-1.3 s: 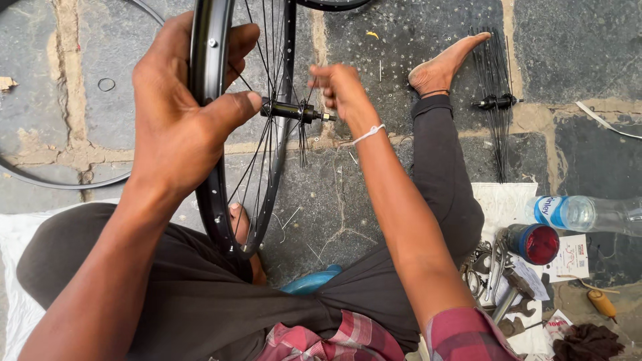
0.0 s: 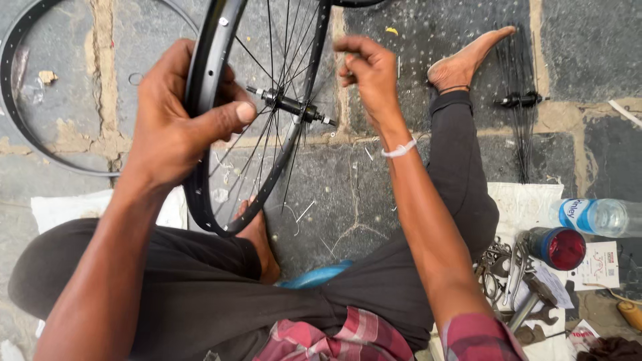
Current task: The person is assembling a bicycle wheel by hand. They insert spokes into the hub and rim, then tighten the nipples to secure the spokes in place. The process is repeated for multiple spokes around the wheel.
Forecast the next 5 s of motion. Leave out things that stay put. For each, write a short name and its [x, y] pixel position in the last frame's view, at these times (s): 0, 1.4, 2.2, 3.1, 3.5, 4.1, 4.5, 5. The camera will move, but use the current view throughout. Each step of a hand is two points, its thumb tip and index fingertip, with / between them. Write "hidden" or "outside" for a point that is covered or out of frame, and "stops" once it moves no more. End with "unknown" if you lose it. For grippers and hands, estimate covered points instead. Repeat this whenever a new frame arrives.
black spoked bicycle wheel: [276, 100] [237, 102] [244, 107] [265, 116] [269, 105] [274, 92] [281, 110] [263, 113]
left hand: [256, 108]/[226, 81] [255, 86]/[219, 54] [251, 84]/[220, 51] [282, 126]/[249, 101] [301, 126]/[273, 104] [322, 124]/[296, 102] [339, 130]/[310, 105] [339, 138]/[306, 110]
right hand: [344, 64]/[328, 53] [284, 104]/[289, 122] [287, 121]/[292, 124] [297, 125]/[300, 115] [387, 158]/[391, 153] [381, 148]/[380, 149] [327, 86]/[322, 66] [296, 101]/[280, 54]

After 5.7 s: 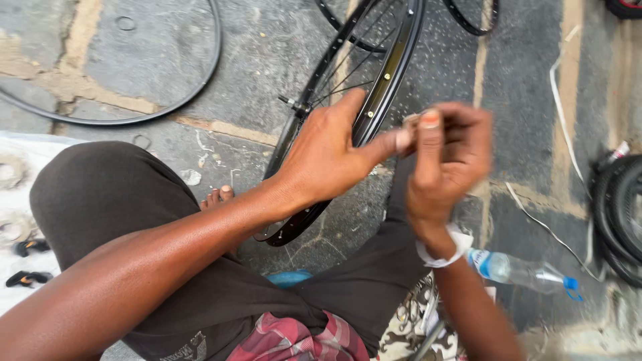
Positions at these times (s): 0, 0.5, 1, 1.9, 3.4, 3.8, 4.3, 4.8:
black spoked bicycle wheel: [331, 112] [340, 120] [358, 131] [346, 129] [369, 104] [362, 117] [344, 117] [334, 124]
small silver spoke nipple: [370, 114] hidden hidden [327, 66] [397, 81] [427, 48] [423, 45] [356, 70]
left hand: [393, 133]/[363, 123] [327, 97]/[323, 61] [326, 99]/[318, 69] [329, 85]/[307, 37] [406, 149]/[383, 119] [418, 156]/[393, 127] [409, 148]/[390, 120] [353, 105]/[347, 80]
right hand: [403, 111]/[408, 104] [333, 114]/[308, 104] [326, 115]/[302, 118] [324, 111]/[309, 99] [385, 133]/[382, 137] [415, 119]/[415, 89] [402, 124]/[402, 91] [351, 112]/[325, 96]

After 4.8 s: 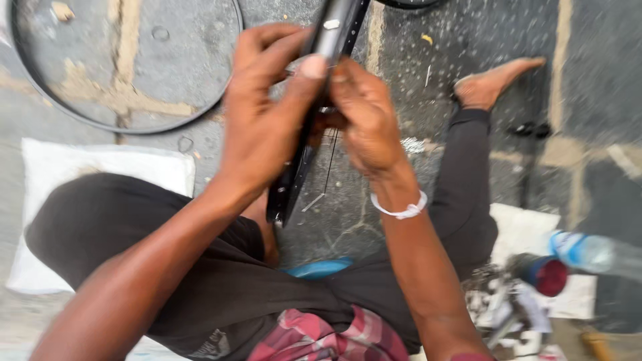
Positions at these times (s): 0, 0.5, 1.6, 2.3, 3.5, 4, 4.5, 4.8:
black spoked bicycle wheel: [313, 95] [339, 83] [344, 90] [346, 89] [374, 46] [393, 67] [389, 67] [380, 76]
small silver spoke nipple: [331, 24] [262, 60] [267, 57] [280, 46] outside [372, 20] [373, 45] [384, 55]
small silver spoke nipple: hidden hidden hidden hidden [316, 93] [341, 118] [349, 136] [356, 143]
left hand: [319, 69]/[319, 40] [252, 83]/[260, 62] [252, 91]/[257, 66] [259, 78]/[255, 46] [360, 89]/[338, 53] [387, 118]/[363, 78] [395, 136]/[367, 107] [408, 141]/[382, 109]
right hand: [335, 78]/[308, 63] [270, 102]/[256, 103] [275, 97]/[252, 104] [274, 111]/[276, 88] [348, 100]/[351, 93] [369, 116]/[375, 108] [413, 158]/[420, 157] [412, 149]/[419, 147]

